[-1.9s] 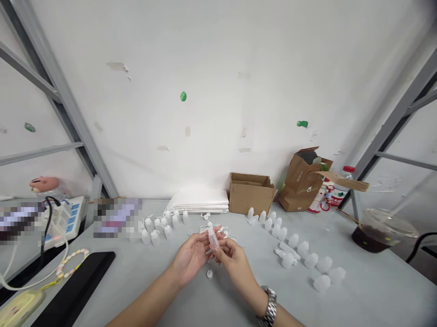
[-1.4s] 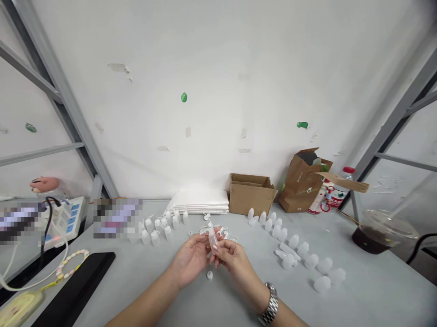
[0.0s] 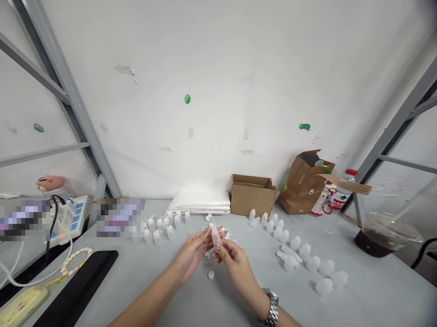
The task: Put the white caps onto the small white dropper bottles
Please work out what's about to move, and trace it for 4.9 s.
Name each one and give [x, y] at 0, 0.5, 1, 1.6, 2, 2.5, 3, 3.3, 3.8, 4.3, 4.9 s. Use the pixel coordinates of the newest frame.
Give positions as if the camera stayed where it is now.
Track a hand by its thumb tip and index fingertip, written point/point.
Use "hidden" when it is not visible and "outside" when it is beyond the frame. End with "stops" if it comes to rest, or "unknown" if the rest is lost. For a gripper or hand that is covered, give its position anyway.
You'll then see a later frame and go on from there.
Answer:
small translucent white dropper bottle: [216, 239] [216, 239] [216, 239] [215, 242] [213, 244] [216, 237] [226, 231] [223, 233] [222, 234] [222, 234] [213, 246]
small white cap with tether: hidden hidden hidden hidden hidden hidden hidden hidden [200, 233] [206, 229] [209, 231]
left hand: [209, 229]/[221, 228] [210, 232]/[221, 228] [210, 235]/[220, 230] [210, 235]/[217, 235] [211, 235]/[217, 238] [208, 227]/[213, 226] [209, 240]/[202, 245] [208, 239]/[204, 241] [204, 232]/[203, 227] [205, 228]/[208, 223] [206, 226]/[209, 225]
right hand: [218, 244]/[212, 246] [217, 243]/[212, 246] [216, 244]/[215, 256] [216, 247]/[214, 259] [217, 248]/[209, 257] [223, 240]/[216, 248] [231, 233]/[224, 240] [228, 234]/[220, 242] [227, 235]/[219, 242] [223, 239]/[220, 242] [212, 250]/[210, 253]

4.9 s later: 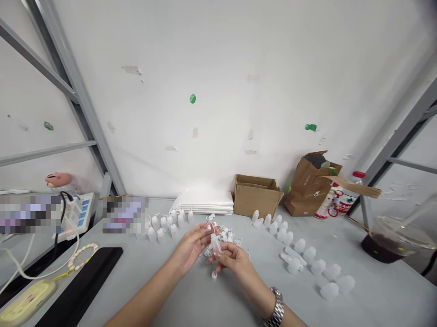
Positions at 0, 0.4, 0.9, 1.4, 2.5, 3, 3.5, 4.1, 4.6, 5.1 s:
small translucent white dropper bottle: [216, 246] [217, 246] [219, 245] [220, 239] [220, 239] [223, 237] [219, 244] [221, 241] [227, 237] [219, 243]
left hand: [209, 226]/[212, 225] [214, 232]/[214, 231] [215, 234]/[218, 233] [214, 232]/[217, 228] [213, 230]/[215, 227] [215, 231]/[218, 227] [214, 232]/[218, 229] [210, 226]/[218, 227] [218, 237]/[217, 243] [204, 223]/[208, 213]
right hand: [216, 250]/[214, 253] [214, 252]/[217, 253] [217, 253]/[221, 253] [224, 239]/[222, 245] [222, 242]/[221, 244] [224, 242]/[223, 242] [225, 240]/[216, 256] [227, 240]/[218, 254] [236, 232]/[227, 249] [225, 241]/[224, 255]

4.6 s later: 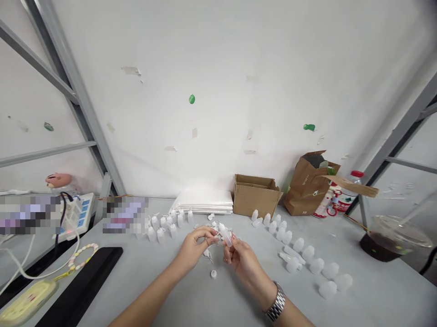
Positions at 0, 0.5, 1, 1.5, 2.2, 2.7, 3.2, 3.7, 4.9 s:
small translucent white dropper bottle: [226, 236] [218, 242] [217, 241] [217, 242] [217, 245] [219, 239] [218, 240] [219, 241] [220, 243]
small white cap with tether: [219, 232] [210, 237] [210, 237] [211, 238] [212, 241] [213, 236] [213, 236] [213, 236] [215, 239]
left hand: [217, 237]/[217, 243] [203, 222]/[207, 213] [206, 225]/[213, 219] [206, 226]/[215, 221] [210, 230]/[219, 227] [207, 225]/[215, 217] [207, 226]/[215, 217] [210, 227]/[218, 228] [214, 232]/[222, 230]
right hand: [235, 231]/[226, 249] [224, 240]/[223, 254] [224, 241]/[222, 255] [223, 243]/[223, 257] [224, 246]/[223, 254] [225, 243]/[222, 250] [223, 245]/[222, 255] [223, 244]/[222, 254] [222, 248]/[222, 253]

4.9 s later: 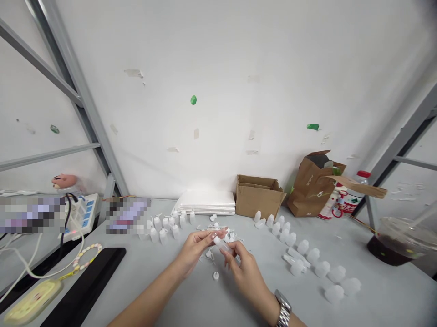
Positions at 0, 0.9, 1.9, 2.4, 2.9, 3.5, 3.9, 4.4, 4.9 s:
small translucent white dropper bottle: [223, 245] [203, 218] [188, 227] stops
small white cap with tether: [217, 241] [203, 213] [188, 222] stops
small translucent white dropper bottle: [257, 216] [257, 216] [240, 233] [230, 243] [227, 247] hidden hidden hidden hidden
left hand: [216, 233]/[224, 232] [214, 268]/[227, 260] [206, 233]/[208, 231] [211, 242]/[210, 245] [210, 233]/[208, 238] [208, 243]/[219, 231] [217, 246]/[215, 240] [220, 249]/[213, 256] [219, 250]/[212, 255]
right hand: [225, 250]/[224, 254] [200, 222]/[204, 223] [252, 213]/[255, 213] [229, 246]/[227, 244] [225, 254]/[224, 250] [225, 237]/[226, 241] [212, 223]/[214, 222] [197, 218]/[196, 217] [199, 219]/[198, 215]

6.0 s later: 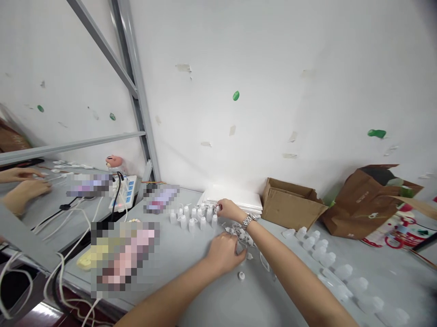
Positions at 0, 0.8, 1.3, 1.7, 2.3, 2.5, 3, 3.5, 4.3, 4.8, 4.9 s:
small translucent white dropper bottle: [338, 294] [338, 294] [338, 294] [339, 293] [253, 270] [251, 272] [254, 261] [265, 247] [259, 242] [256, 247] [256, 248]
small white cap with tether: hidden hidden hidden hidden hidden hidden [234, 230] [238, 227] [249, 235] [248, 238] [245, 238]
left hand: [244, 250]/[238, 252] [234, 229]/[231, 232] [234, 233]/[233, 236] [233, 232]/[231, 235] [241, 237]/[232, 243] [243, 239]/[236, 242] [237, 230]/[235, 232] [238, 226]/[240, 224] [249, 236]/[249, 242] [248, 236]/[248, 247] [244, 230]/[247, 244]
right hand: [215, 212]/[215, 207] [283, 258]/[279, 253] [360, 300]/[358, 294] [325, 280]/[334, 290] [252, 276]/[249, 270] [248, 279]/[247, 274] [250, 262]/[248, 258] [258, 246]/[257, 246] [258, 246]/[254, 248] [253, 250]/[252, 256] [253, 250]/[251, 255]

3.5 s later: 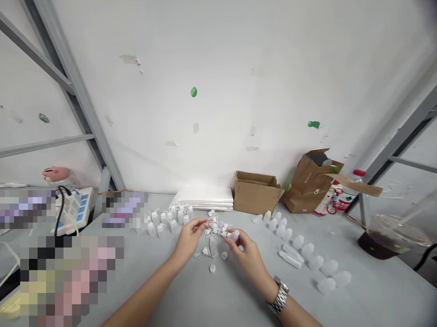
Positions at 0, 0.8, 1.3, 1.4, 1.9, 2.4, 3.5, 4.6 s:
small translucent white dropper bottle: [233, 237] [227, 233] [225, 239] [224, 240] [223, 240] [223, 242] [222, 240] [220, 239]
small white cap with tether: [208, 223] [217, 229] [215, 232] [212, 233] [219, 233] [220, 233] [218, 232] [217, 231]
left hand: [207, 223]/[210, 220] [216, 230]/[218, 236] [215, 230]/[216, 240] [210, 226]/[214, 239] [219, 232]/[221, 229] [220, 233]/[225, 228] [218, 229]/[226, 224] [217, 228]/[227, 231]
right hand: [226, 238]/[227, 237] [226, 237]/[224, 240] [222, 242]/[222, 248] [222, 242]/[222, 247] [221, 245]/[217, 234] [225, 247]/[220, 238] [220, 241]/[216, 250] [225, 237]/[220, 253]

